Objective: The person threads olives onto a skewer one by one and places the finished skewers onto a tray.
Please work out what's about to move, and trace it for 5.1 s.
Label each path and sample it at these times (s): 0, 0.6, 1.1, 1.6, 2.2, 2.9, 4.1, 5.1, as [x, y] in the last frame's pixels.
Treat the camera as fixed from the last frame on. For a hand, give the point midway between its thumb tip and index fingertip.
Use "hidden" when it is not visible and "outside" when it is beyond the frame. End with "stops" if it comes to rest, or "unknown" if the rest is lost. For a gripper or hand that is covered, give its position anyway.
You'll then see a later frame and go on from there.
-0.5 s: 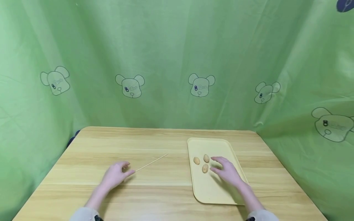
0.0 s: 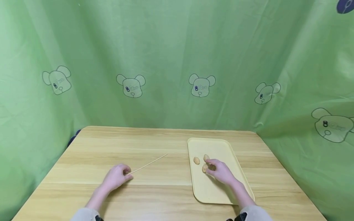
thin wooden skewer: [142, 168] [142, 168] [144, 168] [144, 163] [148, 161] [160, 169] [167, 170] [167, 169]
left hand: [142, 173] [140, 173] [140, 171] [140, 168] [140, 167] [152, 171] [156, 172] [157, 171]
right hand: [214, 164] [212, 166] [212, 168] [214, 164] [212, 163] [209, 164] [208, 166] [205, 166]

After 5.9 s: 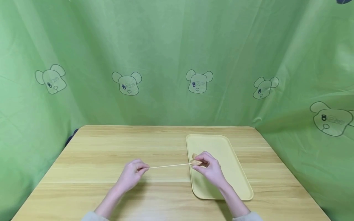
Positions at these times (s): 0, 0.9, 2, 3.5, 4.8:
thin wooden skewer: [167, 166] [170, 166] [171, 166] [173, 165] [178, 163]

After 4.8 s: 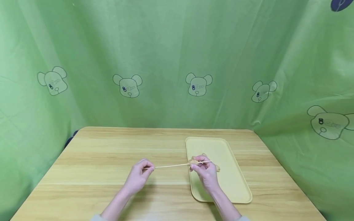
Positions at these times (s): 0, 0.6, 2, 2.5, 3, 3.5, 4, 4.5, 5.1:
tan olive: [194, 163] [192, 162] [188, 164] [186, 164] [184, 164] [182, 163] [179, 163] [177, 165] [177, 166]
left hand: [164, 168] [166, 167] [170, 166] stops
right hand: [201, 162] [200, 162] [195, 164] [193, 163] [191, 163] [188, 162] [186, 162] [185, 164] [184, 165]

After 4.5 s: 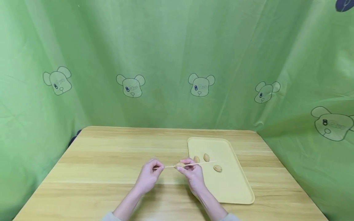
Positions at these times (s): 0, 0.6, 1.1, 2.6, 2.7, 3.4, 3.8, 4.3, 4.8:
thin wooden skewer: [184, 165] [184, 166] [184, 167] [176, 165] [176, 164] [176, 165] [176, 165] [176, 167] [175, 168]
tan olive: [180, 165] [179, 166] [178, 167] [169, 166] [168, 166] [167, 167] [168, 166] [167, 168] [166, 169]
tan olive: [218, 168] [218, 168] [218, 168] [218, 168] [218, 168] [218, 169] [219, 168] [216, 167] [211, 166]
left hand: [173, 167] [173, 167] [174, 168] [166, 167] [166, 168] stops
right hand: [187, 164] [186, 165] [185, 166] [228, 161] [228, 162] [225, 167] [227, 167] [223, 166] [219, 164]

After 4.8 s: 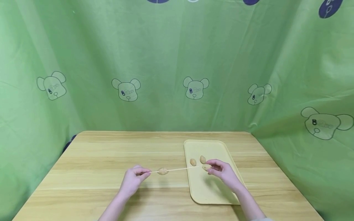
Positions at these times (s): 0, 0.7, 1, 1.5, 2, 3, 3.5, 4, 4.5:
tan olive: [206, 167] [204, 167] [202, 166] [199, 166] [198, 166] [195, 167] [195, 165] [194, 166] [192, 166]
right hand: [215, 165] [212, 166] [211, 165] [208, 166] [206, 166] [204, 166] [205, 165] [203, 165] [202, 166]

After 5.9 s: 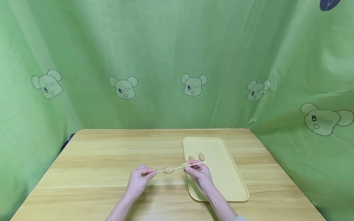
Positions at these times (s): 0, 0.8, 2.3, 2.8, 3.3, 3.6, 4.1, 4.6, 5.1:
thin wooden skewer: [175, 168] [174, 169] [173, 171] [172, 172] [170, 167] [167, 166] [162, 167] stops
tan olive: [168, 170] [168, 171] [168, 172] [167, 173] [161, 169] [158, 169] [153, 170] stops
tan olive: [186, 165] [183, 166] [179, 169] [179, 170] [172, 165] [168, 166] [164, 166] stops
left hand: [165, 172] [166, 171] [167, 173] [165, 173] [159, 169] [155, 170] [151, 171] stops
right hand: [195, 165] [193, 166] [189, 169] [187, 169] [202, 165] [206, 160] [201, 157] stops

